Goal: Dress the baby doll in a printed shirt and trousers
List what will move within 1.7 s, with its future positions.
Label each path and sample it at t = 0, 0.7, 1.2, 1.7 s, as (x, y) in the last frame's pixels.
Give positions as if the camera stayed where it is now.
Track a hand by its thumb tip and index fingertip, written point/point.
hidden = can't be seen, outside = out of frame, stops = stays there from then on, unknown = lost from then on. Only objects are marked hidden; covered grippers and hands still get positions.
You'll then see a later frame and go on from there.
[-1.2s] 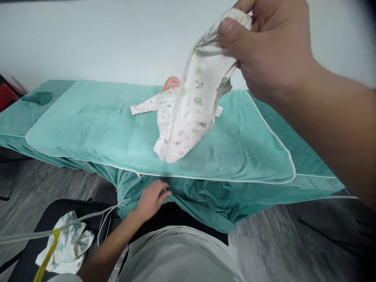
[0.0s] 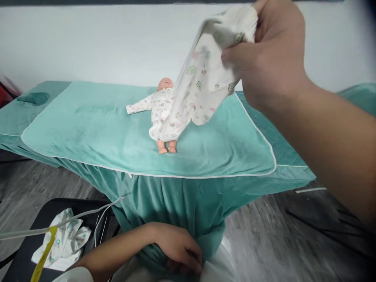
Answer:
white printed baby trousers: (200, 78) (215, 71) (191, 110) (189, 107)
right hand: (227, 66)/(246, 38) (243, 64)/(269, 37) (189, 89)/(194, 83) (183, 60)/(200, 60)

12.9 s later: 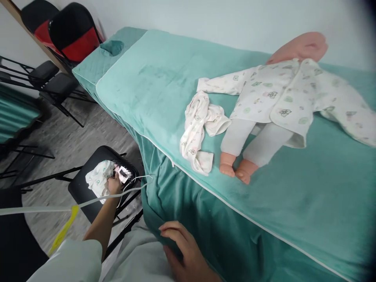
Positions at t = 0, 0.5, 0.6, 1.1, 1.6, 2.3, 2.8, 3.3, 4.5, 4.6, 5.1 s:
black smartphone: (123, 174) (123, 174) (123, 174) (123, 169) (132, 163) (140, 167) (142, 167) (142, 167) (140, 169) stops
left hand: (119, 172)/(117, 178) (117, 171)/(117, 175) (118, 172)/(118, 176) (122, 168)/(122, 171) (130, 166)/(129, 163) (130, 162)/(142, 161) (132, 161)/(143, 161) (131, 161)/(142, 161) (134, 161)/(139, 163) (134, 160)/(138, 163) (131, 160)/(137, 163)
right hand: (171, 246)/(161, 238) (170, 243)/(160, 237) (170, 244)/(159, 238) (166, 242)/(157, 237) (156, 180)/(158, 165) (143, 172)/(143, 158) (143, 170)/(147, 155) (143, 177)/(147, 156) (143, 179)/(145, 158) stops

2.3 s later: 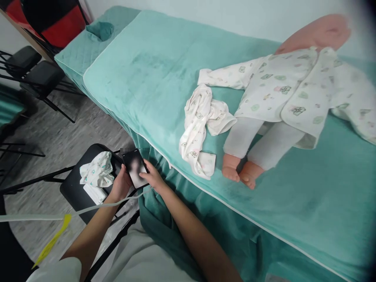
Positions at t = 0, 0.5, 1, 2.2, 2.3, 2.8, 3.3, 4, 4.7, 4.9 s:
right hand: (138, 174)/(138, 158) (138, 172)/(142, 155) (139, 179)/(143, 156) (139, 182)/(141, 158) (139, 182)/(141, 159) (139, 183)/(139, 159) stops

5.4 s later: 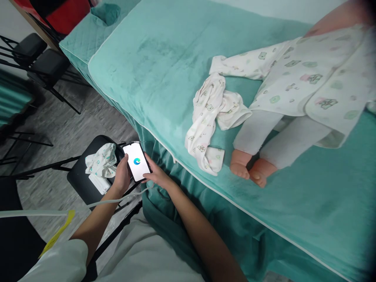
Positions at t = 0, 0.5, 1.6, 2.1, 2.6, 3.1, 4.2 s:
right hand: (142, 177)/(144, 152) (142, 177)/(143, 153) (144, 177)/(144, 152) (143, 174)/(145, 153) (144, 163)/(145, 153) (143, 165)/(145, 153) (143, 168)/(144, 153)

